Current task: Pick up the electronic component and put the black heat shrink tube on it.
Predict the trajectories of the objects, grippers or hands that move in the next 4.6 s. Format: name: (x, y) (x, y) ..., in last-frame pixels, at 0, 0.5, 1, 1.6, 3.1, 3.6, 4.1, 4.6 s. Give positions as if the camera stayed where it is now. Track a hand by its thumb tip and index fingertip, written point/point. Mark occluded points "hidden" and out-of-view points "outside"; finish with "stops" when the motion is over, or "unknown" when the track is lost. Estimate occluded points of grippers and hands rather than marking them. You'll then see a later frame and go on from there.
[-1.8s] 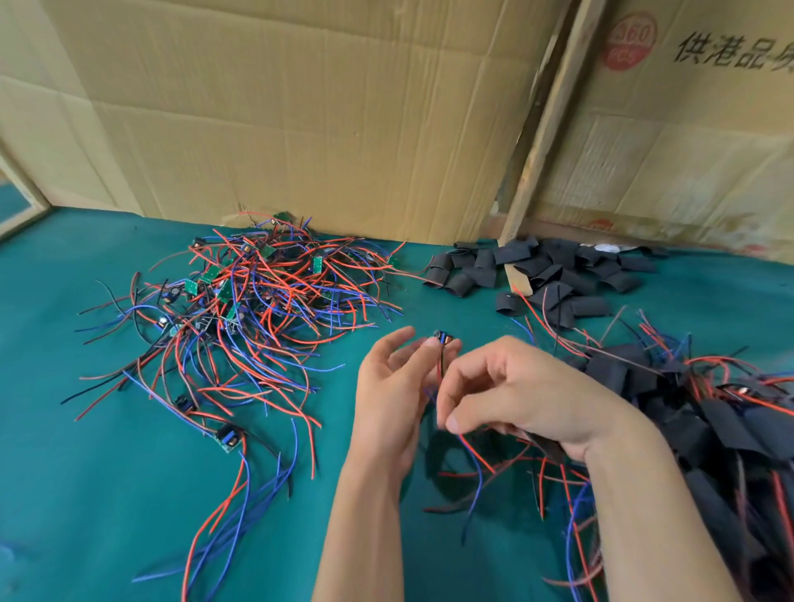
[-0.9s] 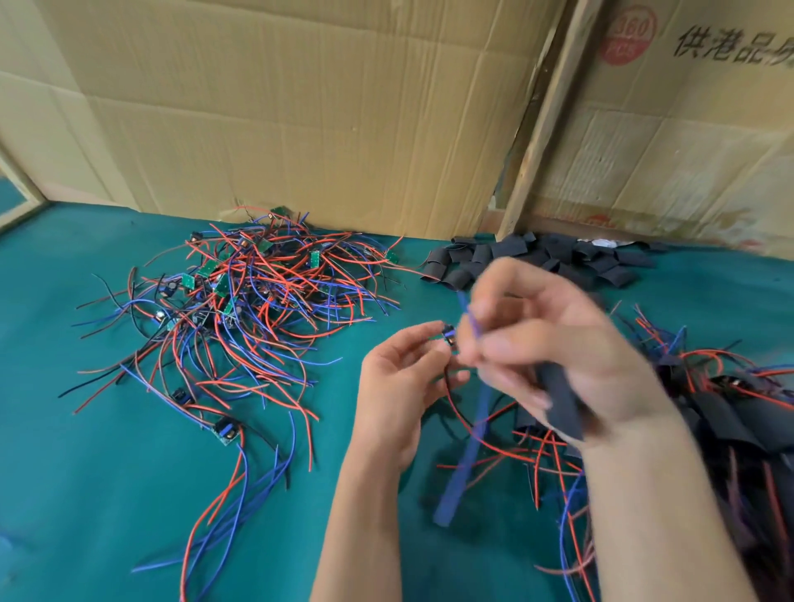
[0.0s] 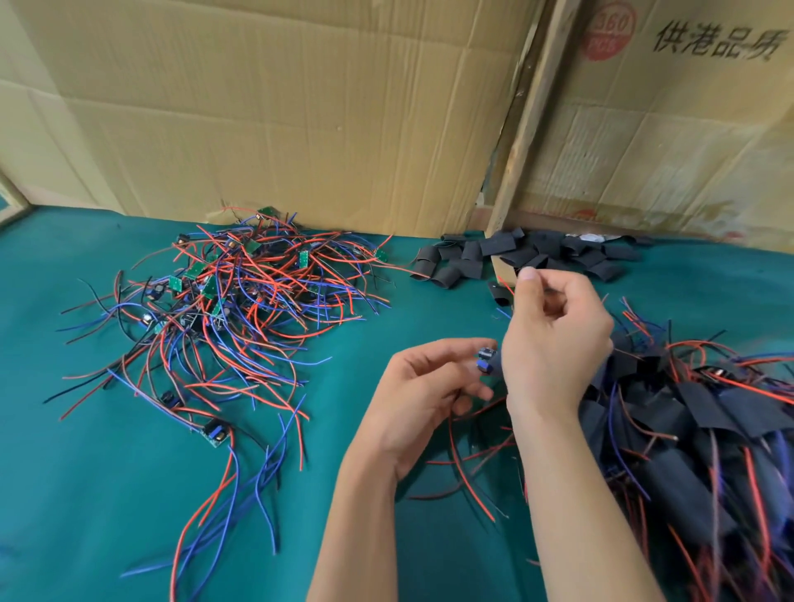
small circuit board with wires: (486, 360) (444, 331) (453, 330) (453, 336) hidden hidden hidden hidden
black heat shrink tube: (488, 360) (471, 350) (501, 292) (474, 310) hidden hidden hidden hidden
small circuit board with wires: (304, 258) (304, 258) (304, 258) (304, 258) (304, 258) (304, 258) (299, 261) (335, 323)
left hand: (482, 376)/(495, 352) (454, 350)/(456, 328) (455, 347)/(451, 327) (449, 342)/(451, 334) (428, 338)/(434, 332) (421, 348)/(427, 335) (414, 342)/(418, 329) (376, 326)/(380, 320)
right hand: (538, 269)/(531, 279) (451, 329)/(443, 309) (489, 286)/(493, 273) (468, 303)/(462, 292) (492, 300)/(485, 286) (369, 284)/(365, 296) (369, 260)/(373, 283) (415, 399)/(447, 424)

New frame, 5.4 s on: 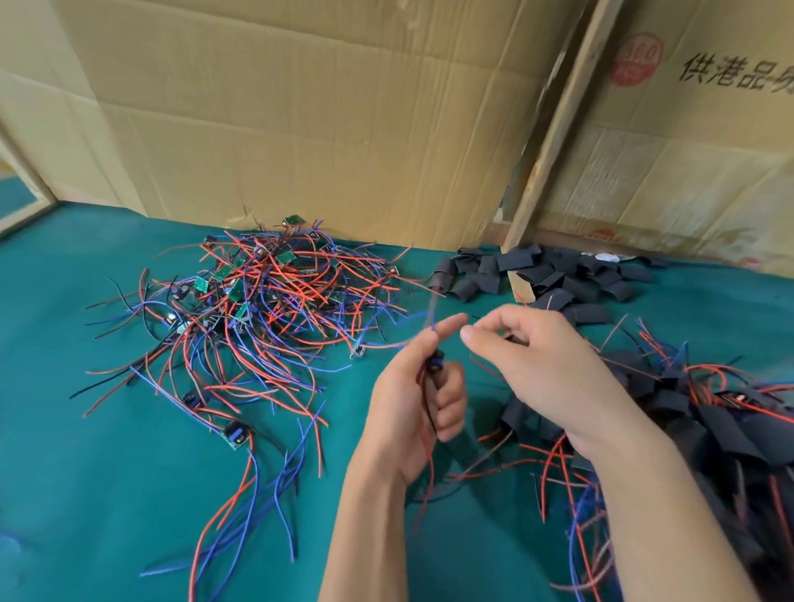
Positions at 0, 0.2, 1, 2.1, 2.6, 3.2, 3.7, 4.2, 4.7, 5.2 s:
small circuit board with wires: (433, 362) (462, 375) (461, 371) hidden (459, 372) (448, 365) (452, 367) (463, 371) (459, 364) (459, 341)
black heat shrink tube: hidden hidden (523, 367) (460, 359) (523, 355) (587, 286) (566, 296) (493, 311) (479, 339) (477, 329)
left hand: (442, 334)/(474, 318) (477, 350)/(501, 313) (457, 353)/(481, 340) (450, 349)/(454, 348) (457, 346)/(473, 343) (445, 341)/(452, 338) (452, 343)/(457, 339) (464, 345)/(473, 337) (463, 376)/(461, 331) (457, 349)/(458, 336)
right hand: (460, 327)/(473, 350) (470, 321)/(477, 354) (481, 321)/(483, 333) (453, 366)/(443, 346) (517, 354)/(505, 337) (592, 283)/(610, 291) (574, 291)/(579, 302) (499, 304)/(524, 294) (474, 333)/(529, 295) (479, 332)/(512, 289)

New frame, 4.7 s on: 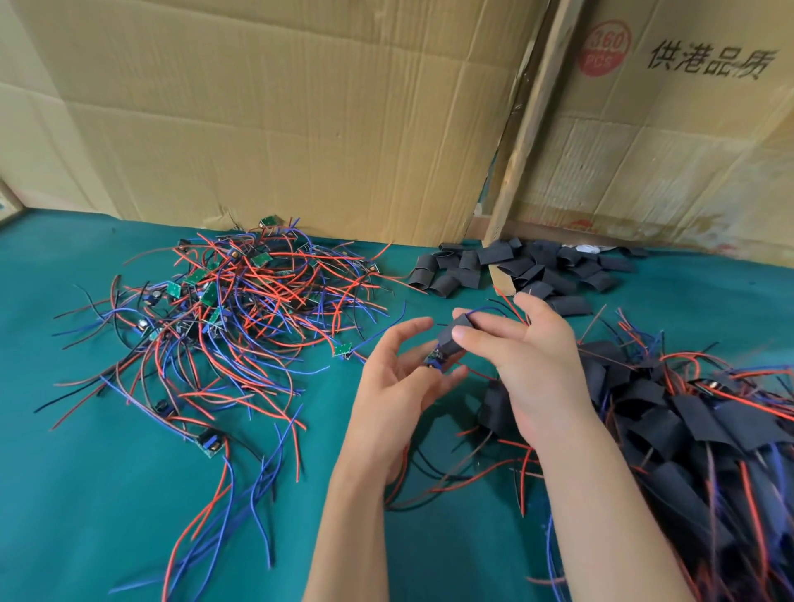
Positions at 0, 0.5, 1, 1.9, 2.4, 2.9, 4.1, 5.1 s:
small circuit board with wires: (435, 361) (432, 338) (426, 331) (284, 341) (276, 412) stops
black heat shrink tube: (455, 335) (452, 325) (452, 316) (292, 330) (278, 408) stops
small circuit board with wires: (342, 350) (342, 350) (342, 350) (342, 350) (342, 350) (367, 313) (440, 360) (434, 363)
black heat shrink tube: (533, 294) (533, 294) (533, 294) (533, 294) (533, 294) hidden (534, 291) (488, 296)
left hand: (440, 373)/(438, 328) (432, 346)/(433, 333) (423, 344)/(433, 326) unknown
right hand: (450, 329)/(507, 289) (455, 328)/(489, 283) (458, 317)/(484, 266) (284, 330)/(295, 278) (372, 368)/(355, 339) (384, 312)/(386, 313) (519, 303)/(542, 284) (470, 288)/(490, 269)

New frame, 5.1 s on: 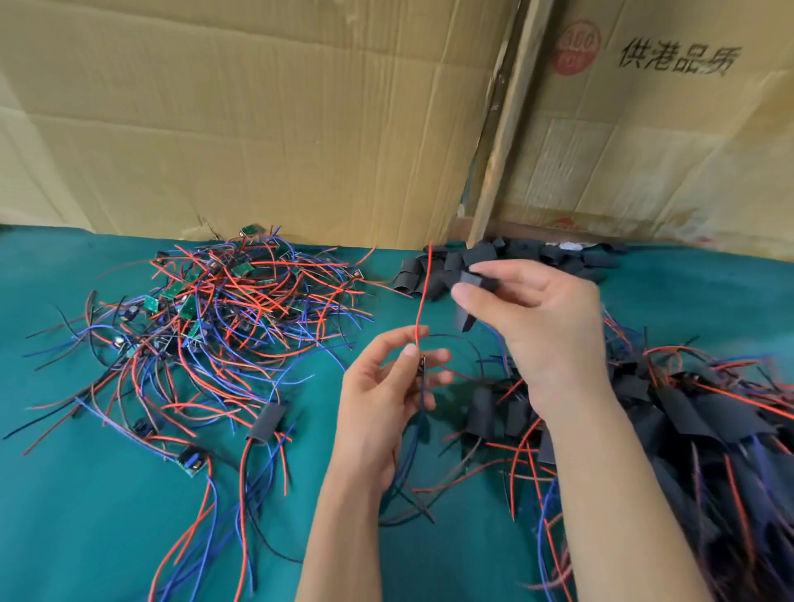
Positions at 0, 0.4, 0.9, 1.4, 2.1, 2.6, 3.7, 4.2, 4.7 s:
small circuit board with wires: (267, 425) (267, 425) (267, 425) (267, 425) (267, 425) (267, 425) (267, 425) (340, 372) (419, 316)
black heat shrink tube: (268, 421) (268, 421) (268, 421) (268, 421) (268, 421) (268, 421) (268, 421) (341, 367) (420, 310)
small circuit board with wires: (419, 369) (433, 373) (434, 377) (433, 375) (437, 359) (435, 364) hidden hidden hidden
black heat shrink tube: (470, 299) (536, 228) (487, 259) (445, 323) (454, 327) (442, 339) hidden hidden hidden
left hand: (415, 348)/(429, 335) (429, 351)/(448, 341) (434, 354)/(450, 343) (437, 359)/(434, 347) (441, 369)/(427, 354) (431, 368)/(423, 356) unknown
right hand: (452, 291)/(471, 272) (538, 218)/(570, 203) (469, 255)/(493, 239) (439, 316)/(453, 301) (447, 314)/(459, 300) (434, 326)/(445, 312) unknown

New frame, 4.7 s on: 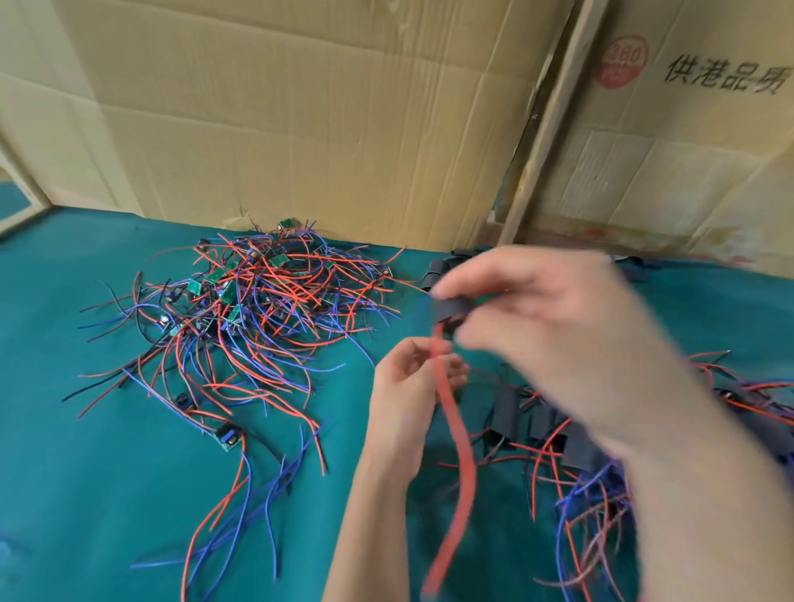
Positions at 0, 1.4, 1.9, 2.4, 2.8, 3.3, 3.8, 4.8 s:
small circuit board with wires: (386, 272) (406, 290) (432, 288) (449, 347) (448, 372) (452, 374) (462, 381) (459, 380)
black heat shrink tube: hidden hidden hidden hidden (559, 324) (566, 323) (516, 215) (476, 308)
left hand: (446, 364)/(451, 351) (428, 362)/(435, 348) (430, 365)/(442, 352) (430, 335)/(453, 338) (439, 350)/(455, 346) (443, 352)/(458, 347) (459, 360)/(476, 354) (458, 353)/(465, 343)
right hand: (456, 332)/(425, 299) (422, 280)/(415, 281) (429, 286)/(427, 274) (462, 353)/(453, 339) (548, 308)/(570, 309) (539, 326)/(564, 312) (506, 213)/(516, 206) (466, 309)/(476, 286)

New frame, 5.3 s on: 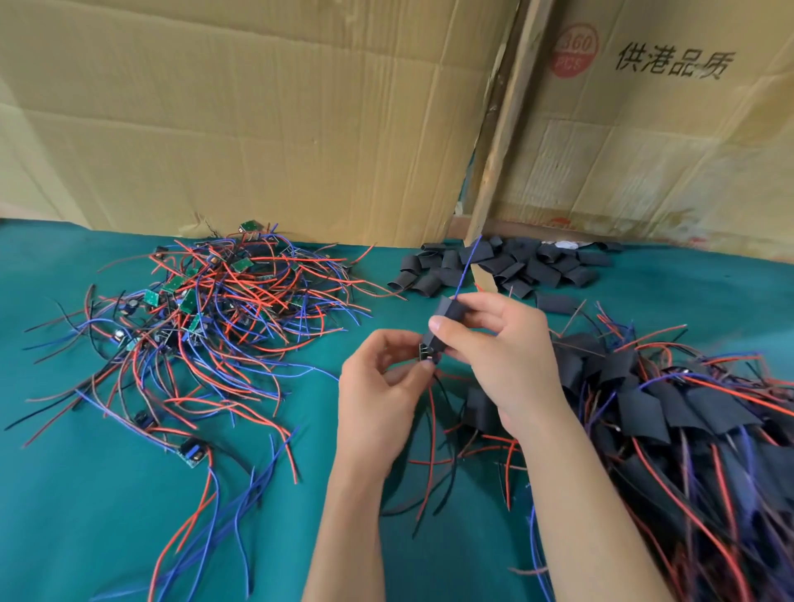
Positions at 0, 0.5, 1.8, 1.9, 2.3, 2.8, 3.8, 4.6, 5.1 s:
small circuit board with wires: (428, 353) (436, 357) (556, 370) hidden hidden hidden hidden hidden hidden
black heat shrink tube: (443, 325) (444, 327) (555, 356) (582, 364) hidden hidden hidden hidden hidden
small circuit board with wires: hidden hidden hidden hidden hidden hidden (389, 344) (365, 157) (387, 372)
left hand: (428, 365)/(420, 342) (429, 365)/(414, 349) (426, 350)/(428, 350) (419, 350)/(423, 350) (406, 358)/(409, 352) (402, 359)/(404, 346) (370, 335)/(381, 332) (339, 336)/(353, 344) (383, 334)/(410, 335)
right hand: (433, 322)/(442, 308) (425, 324)/(439, 312) (523, 362)/(533, 321) (559, 385)/(565, 326) (344, 314)/(314, 320) (361, 283)/(359, 286) (415, 348)/(409, 330) (356, 172)/(363, 167) (393, 362)/(401, 353)

